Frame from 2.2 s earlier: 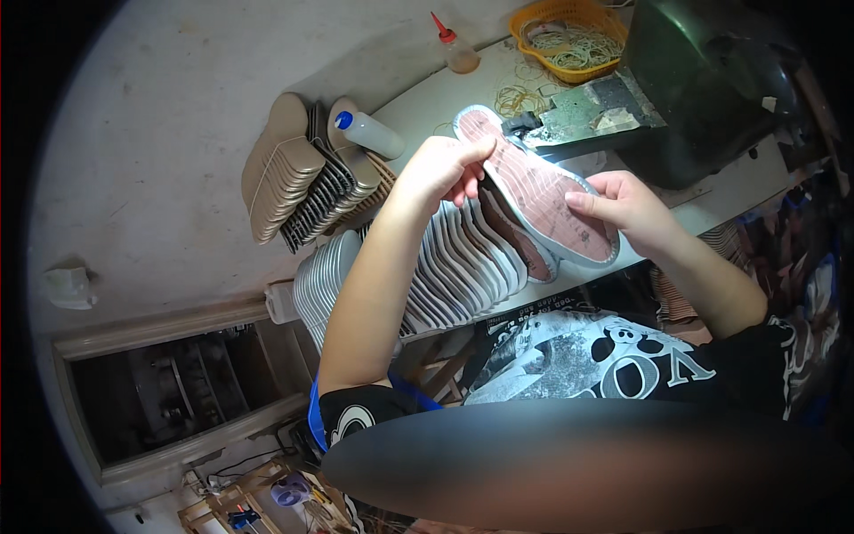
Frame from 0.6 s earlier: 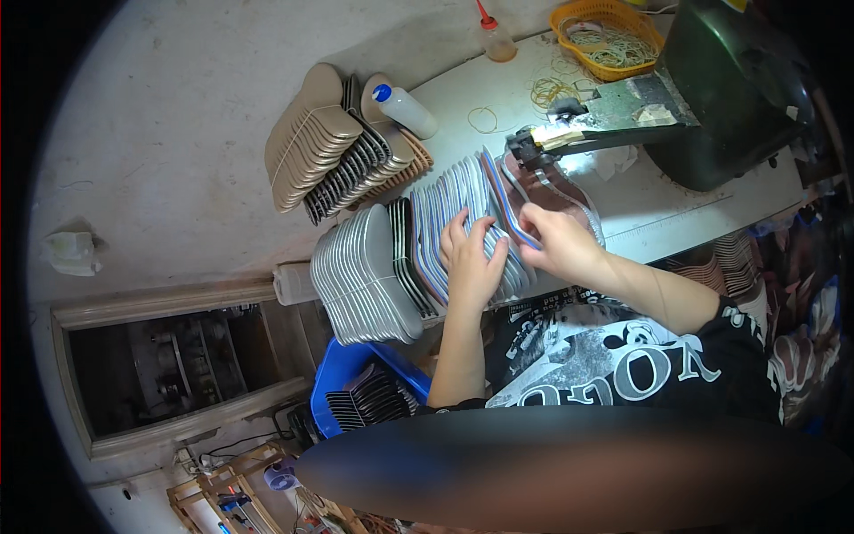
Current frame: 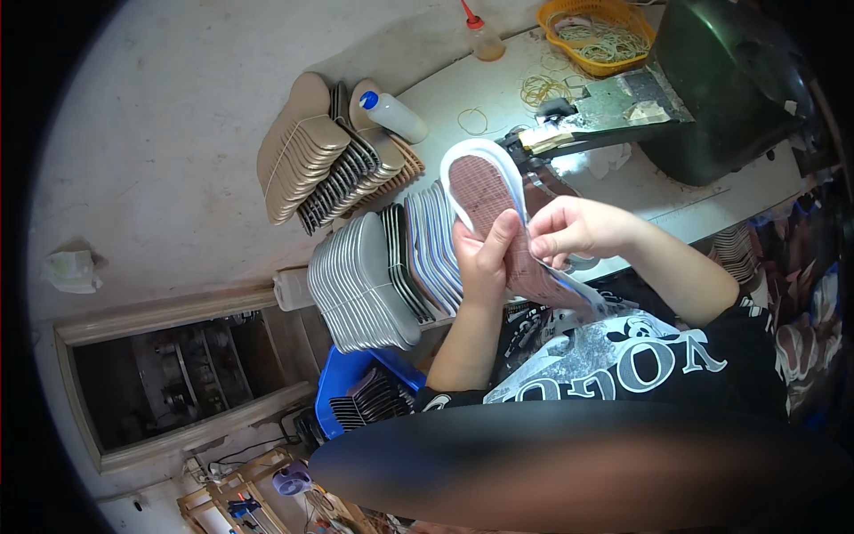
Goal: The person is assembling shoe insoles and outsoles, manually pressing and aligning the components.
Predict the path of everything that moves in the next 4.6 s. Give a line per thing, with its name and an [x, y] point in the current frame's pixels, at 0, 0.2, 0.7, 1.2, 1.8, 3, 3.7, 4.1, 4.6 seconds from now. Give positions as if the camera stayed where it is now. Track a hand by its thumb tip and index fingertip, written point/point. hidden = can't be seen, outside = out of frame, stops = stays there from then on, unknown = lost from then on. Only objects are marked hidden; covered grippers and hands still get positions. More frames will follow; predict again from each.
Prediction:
pink insole with pale gray edging: [514, 234] [509, 217] [528, 163] [525, 150] [500, 138] [542, 195] [541, 168] [527, 148] [515, 137]
left hand: [509, 211]/[507, 192] [523, 204]/[502, 185] [507, 109]/[496, 107] [508, 92]/[498, 101] [515, 139]/[498, 126] [519, 138]/[516, 175] [509, 123]/[493, 150] [496, 103]/[479, 133] [524, 137]/[514, 115]
right hand: [531, 249]/[531, 261] [530, 239]/[543, 247] [569, 205]/[555, 209] [557, 207]/[540, 221] [538, 155]/[520, 169] [545, 194]/[535, 196] [570, 256]/[558, 254] [563, 203]/[546, 216] [553, 158]/[532, 170]

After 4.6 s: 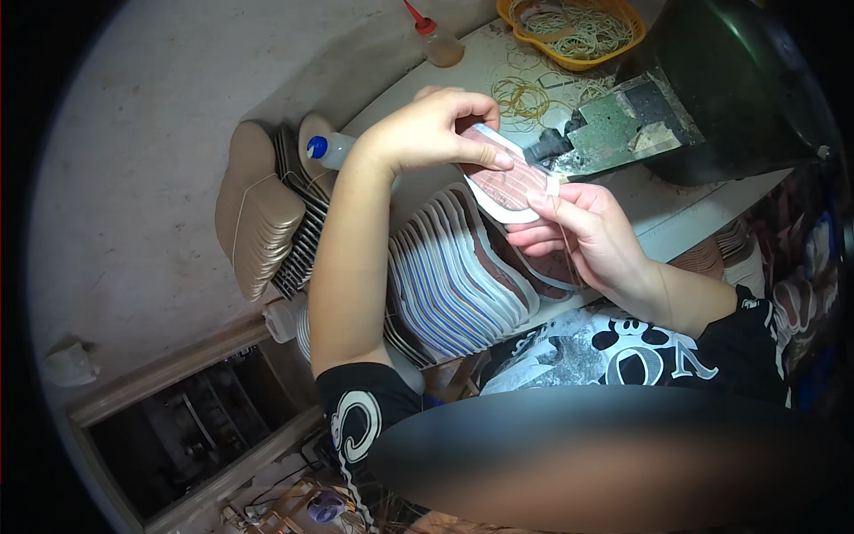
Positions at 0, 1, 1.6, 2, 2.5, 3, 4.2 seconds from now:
pink insole with pale gray edging: [491, 166] [509, 257] [481, 258] [545, 250] [515, 192] [523, 228] hidden
pink insole with pale gray edging: [496, 259] [496, 259] [496, 259] [496, 259] [496, 259] [496, 259] [521, 284]
left hand: [502, 163]/[485, 135] [498, 172]/[484, 194] [488, 188]/[481, 204] [510, 169]/[500, 206] [457, 116]/[453, 148] [498, 257]/[461, 230] [510, 278]/[509, 249]
right hand: [539, 195]/[516, 206] [525, 164]/[514, 177] [521, 201]/[499, 209] [548, 191]/[529, 205] [552, 206]/[535, 217] [544, 252]/[545, 227] [532, 300]/[533, 305]

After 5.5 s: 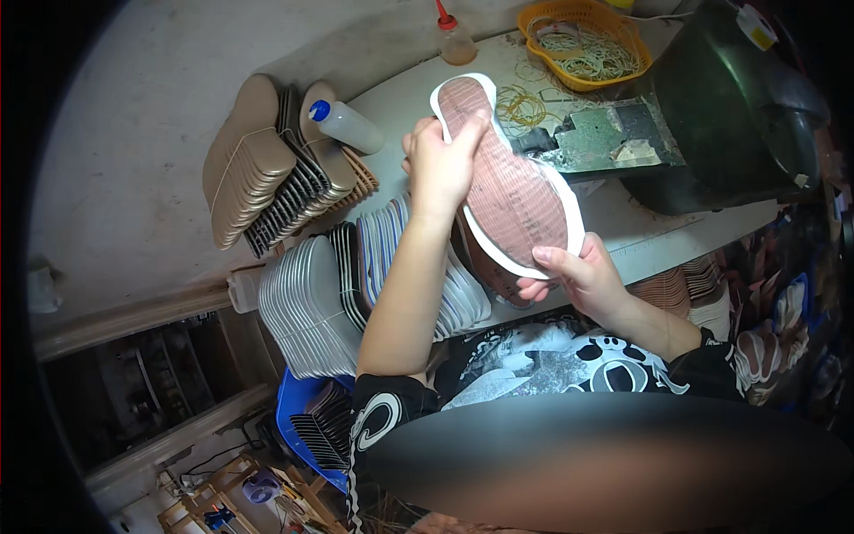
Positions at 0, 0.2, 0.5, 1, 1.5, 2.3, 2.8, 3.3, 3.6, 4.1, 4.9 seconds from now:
pink insole with pale gray edging: [506, 180] [495, 180] [477, 165] [448, 180] [451, 197] [496, 230] [510, 212] [506, 185] [485, 147] [473, 156] [426, 192]
left hand: [484, 116]/[474, 126] [463, 96]/[422, 95] [489, 165]/[478, 145] [474, 165]/[459, 158] [465, 159]/[455, 160] [495, 164]/[482, 191] [496, 177]/[473, 201] [474, 127]/[445, 166] [460, 102]/[424, 64] [490, 158]/[468, 137] [471, 162]/[454, 175]
right hand: [538, 255]/[521, 263] [526, 230]/[508, 250] [517, 192]/[495, 209] [524, 174]/[495, 193] [514, 156]/[491, 174] [516, 193]/[507, 201] [528, 195]/[522, 207] [534, 257]/[516, 265] [516, 202]/[498, 216] [531, 171]/[506, 202] [506, 160]/[489, 183]

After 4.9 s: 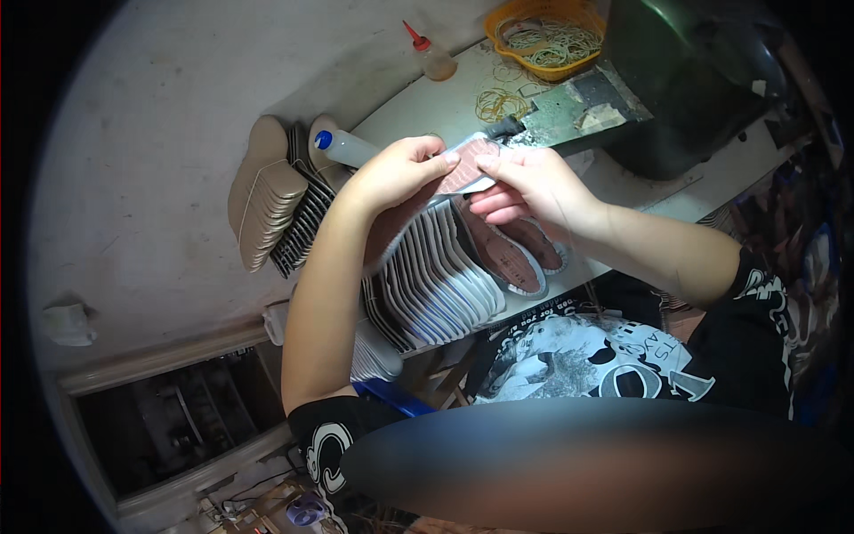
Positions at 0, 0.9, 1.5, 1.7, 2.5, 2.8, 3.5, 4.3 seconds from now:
pink insole with pale gray edging: [422, 196] [521, 200] [482, 235] [487, 243] [482, 252] [455, 256] [514, 193] [496, 230]
left hand: [459, 164]/[447, 179] [476, 141]/[462, 183] [469, 219]/[466, 203] [488, 232]/[477, 217] [485, 250]/[469, 237] [451, 240]/[440, 228] [483, 135]/[462, 143] [475, 257]/[441, 236]
right hand: [485, 154]/[477, 180] [555, 205]/[547, 223] [504, 245]/[516, 232] [517, 247]/[531, 243] [510, 239]/[517, 242] [549, 205]/[552, 199] [541, 212]/[524, 208] [517, 243]/[513, 214]

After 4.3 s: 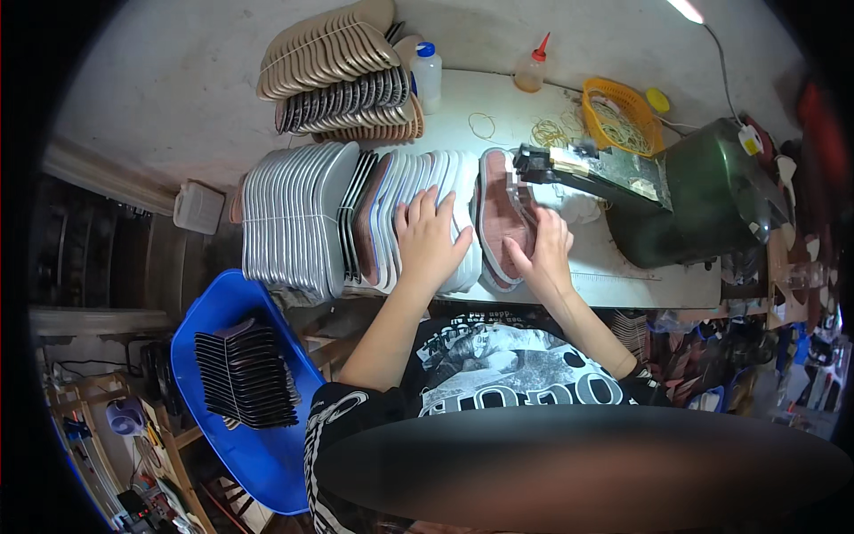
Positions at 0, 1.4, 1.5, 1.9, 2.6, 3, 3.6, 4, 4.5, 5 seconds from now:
pink insole with pale gray edging: [468, 220] [486, 239] [494, 242] [511, 226] [548, 182] [548, 173] [533, 149] [515, 144] [496, 158] [535, 212]
left hand: [467, 232]/[449, 196] [476, 204]/[481, 192] [490, 207]/[494, 196] [539, 232]/[508, 196] [556, 141]/[532, 129] [552, 126]/[517, 129] [545, 149]/[533, 137] [539, 143]/[510, 138] [526, 146]/[497, 143] [546, 161]/[520, 187]
right hand: [513, 240]/[527, 215] [528, 264]/[514, 264] [537, 256]/[513, 259] [522, 252]/[525, 265] [566, 230]/[548, 222] [559, 219]/[534, 223] [566, 169]/[535, 174] [573, 169]/[541, 169] [572, 159]/[545, 160] [551, 203]/[537, 209]

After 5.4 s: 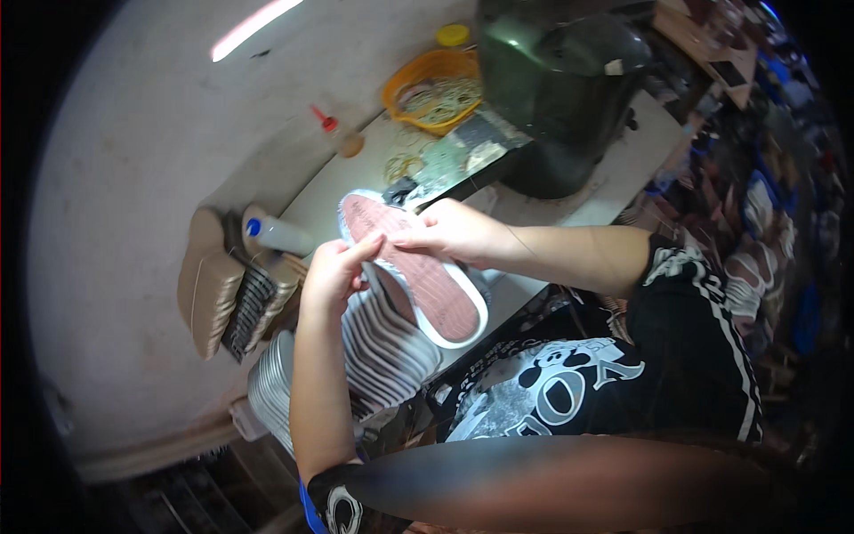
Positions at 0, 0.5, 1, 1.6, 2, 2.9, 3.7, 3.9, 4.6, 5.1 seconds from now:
pink insole with pale gray edging: [414, 264] [399, 240] [378, 216] [358, 237] [367, 298] [415, 248] [402, 311] [411, 310] [404, 308] [417, 266]
left hand: [376, 234]/[367, 260] [362, 207]/[357, 239] [370, 215]/[372, 173] [371, 226]/[356, 230] [380, 239]/[378, 257] [371, 191]/[362, 233] [386, 285]/[406, 286] [401, 289]/[409, 284] [380, 286]/[363, 271] [374, 211]/[369, 217]
right hand: [398, 244]/[405, 255] [431, 286]/[427, 301] [400, 241]/[394, 257] [394, 218]/[386, 245] [393, 217]/[385, 235] [438, 242]/[429, 258] [434, 309]/[432, 299] [432, 299]/[436, 294] [439, 296]/[441, 288] [461, 298]/[448, 298]

